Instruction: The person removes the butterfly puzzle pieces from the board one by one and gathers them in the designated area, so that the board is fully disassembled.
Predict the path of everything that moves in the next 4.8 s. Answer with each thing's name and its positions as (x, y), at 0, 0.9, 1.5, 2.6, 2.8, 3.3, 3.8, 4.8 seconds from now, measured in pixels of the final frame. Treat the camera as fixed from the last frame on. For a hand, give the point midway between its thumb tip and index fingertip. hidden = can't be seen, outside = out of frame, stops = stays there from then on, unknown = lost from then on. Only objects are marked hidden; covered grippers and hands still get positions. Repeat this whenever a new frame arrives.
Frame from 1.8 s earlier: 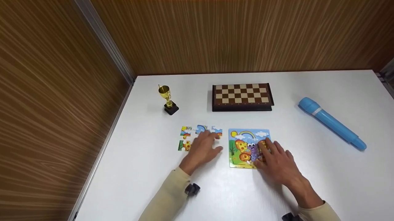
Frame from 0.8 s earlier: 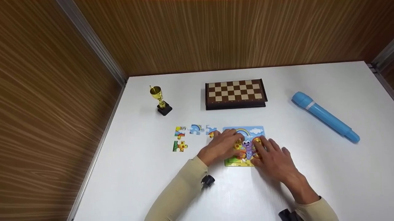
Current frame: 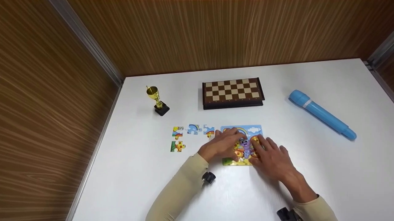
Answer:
purple butterfly face puzzle piece: (244, 144) (246, 144) (246, 143) (210, 145) (202, 146) (196, 145) stops
left hand: (247, 148) (248, 141) (249, 141) (214, 135) (206, 136) (199, 137) (216, 135) (257, 142)

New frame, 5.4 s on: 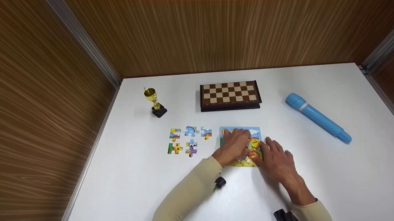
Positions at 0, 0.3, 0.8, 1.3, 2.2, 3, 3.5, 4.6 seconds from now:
yellow wing puzzle piece with purple tab: (254, 144) (257, 145) (257, 145) (255, 145) (256, 126) (216, 139) (209, 146) hidden
left hand: (254, 144) (257, 146) (257, 147) (255, 146) (253, 129) (216, 135) (209, 142) (234, 151)
right hand: (260, 148) (260, 149) (260, 148) (261, 148) (262, 149) (262, 148) (262, 148) (249, 161)

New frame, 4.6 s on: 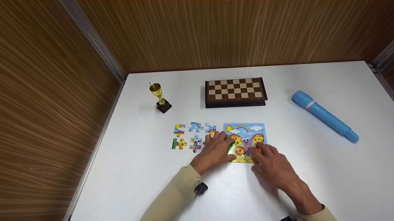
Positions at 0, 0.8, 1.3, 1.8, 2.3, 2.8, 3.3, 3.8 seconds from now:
green corner puzzle piece: (235, 153) (234, 153) (207, 150) (181, 159) (176, 163) stops
left hand: (239, 147) (238, 146) (211, 142) (186, 149) (181, 154) (204, 152) (236, 153) (245, 152)
right hand: (253, 157) (250, 161) (251, 160) (250, 160) (251, 160) (251, 161) (260, 156) (264, 156)

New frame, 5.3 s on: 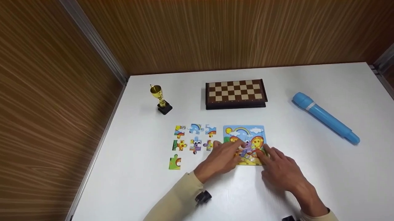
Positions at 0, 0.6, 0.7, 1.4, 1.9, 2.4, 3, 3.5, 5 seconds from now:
purple butterfly body puzzle piece: (246, 155) (210, 158) (205, 160) (197, 164) (195, 164) (194, 163) (194, 163) (194, 163) hidden
orange wing corner puzzle piece: (257, 157) (257, 157) (257, 157) (257, 157) (257, 157) (257, 157) (257, 157) (257, 157) (212, 165)
left hand: (246, 151) (214, 152) (210, 154) (199, 159) (220, 157) (242, 160) (256, 156) (256, 152) (216, 156)
right hand: (263, 160) (262, 160) (262, 160) (262, 160) (262, 160) (268, 155) stops

